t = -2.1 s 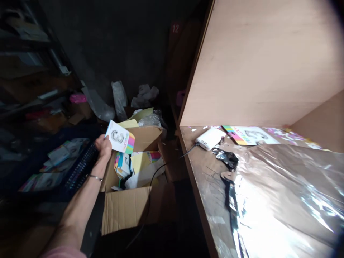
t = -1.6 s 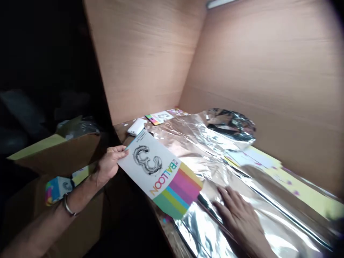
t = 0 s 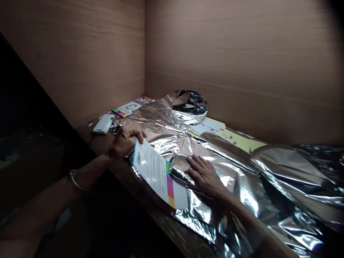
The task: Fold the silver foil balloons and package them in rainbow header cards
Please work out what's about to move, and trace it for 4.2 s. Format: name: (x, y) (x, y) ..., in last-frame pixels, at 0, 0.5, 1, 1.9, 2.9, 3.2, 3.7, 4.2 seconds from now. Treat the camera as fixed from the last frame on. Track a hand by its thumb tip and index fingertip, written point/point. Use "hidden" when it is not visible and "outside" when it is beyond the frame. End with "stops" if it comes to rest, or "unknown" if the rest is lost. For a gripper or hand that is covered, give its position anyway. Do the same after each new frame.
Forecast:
rainbow-striped balloon card sleeve: (157, 173) (173, 177) (173, 173) (173, 175) (169, 174) (167, 175) stops
folded silver foil balloon: (184, 169) (212, 184) (214, 181) (216, 179) (197, 177) hidden hidden hidden
left hand: (139, 140)/(142, 147) (155, 156)/(156, 161) (204, 204)/(201, 188) (207, 208)/(192, 187) (196, 148)/(188, 150) (188, 147)/(178, 152) (196, 177)/(193, 172) (204, 192)/(201, 186)
right hand: (190, 171)/(184, 168) (216, 188)/(213, 172) (215, 192)/(206, 182) (215, 190)/(209, 174) (192, 183)/(184, 176) (193, 187)/(183, 179) (203, 188)/(194, 174) (203, 186)/(196, 172)

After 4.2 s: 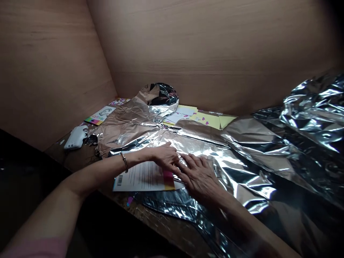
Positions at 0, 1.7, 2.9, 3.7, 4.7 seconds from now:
rainbow-striped balloon card sleeve: (146, 176) hidden (155, 162) (164, 124) (174, 133)
folded silver foil balloon: hidden (175, 168) (180, 167) (182, 144) (181, 156)
right hand: (181, 174)/(174, 162) (169, 176)/(163, 166) (180, 162)/(184, 154) (184, 142)/(191, 135) (183, 157)/(184, 147)

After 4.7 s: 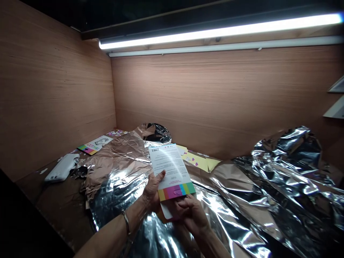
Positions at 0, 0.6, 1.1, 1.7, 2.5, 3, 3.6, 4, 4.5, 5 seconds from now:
rainbow-striped balloon card sleeve: (170, 174) (171, 177) (172, 232) (169, 238) (170, 236) (169, 232) (165, 232) (162, 238) (159, 257) (161, 244)
left hand: (167, 171)/(168, 169) (167, 172)/(169, 170) (167, 214)/(165, 204) outside outside outside outside outside outside (158, 214)/(161, 212)
right hand: (178, 203)/(179, 191) (181, 210)/(175, 200) outside/(183, 255) outside outside outside outside outside unknown

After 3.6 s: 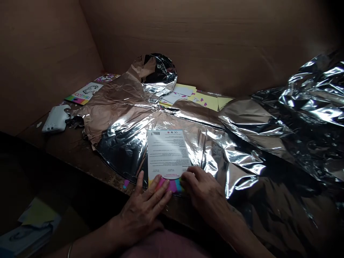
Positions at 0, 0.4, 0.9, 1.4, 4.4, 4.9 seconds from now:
rainbow-striped balloon card sleeve: (168, 161) (165, 164) (163, 175) (167, 174) (66, 78) (72, 80)
left hand: (168, 222)/(171, 192) (158, 210)/(167, 196) (157, 222)/(162, 208) (161, 147)/(166, 145) (39, 83)/(45, 86) unknown
right hand: (187, 179)/(184, 178) (181, 208)/(175, 191) unknown

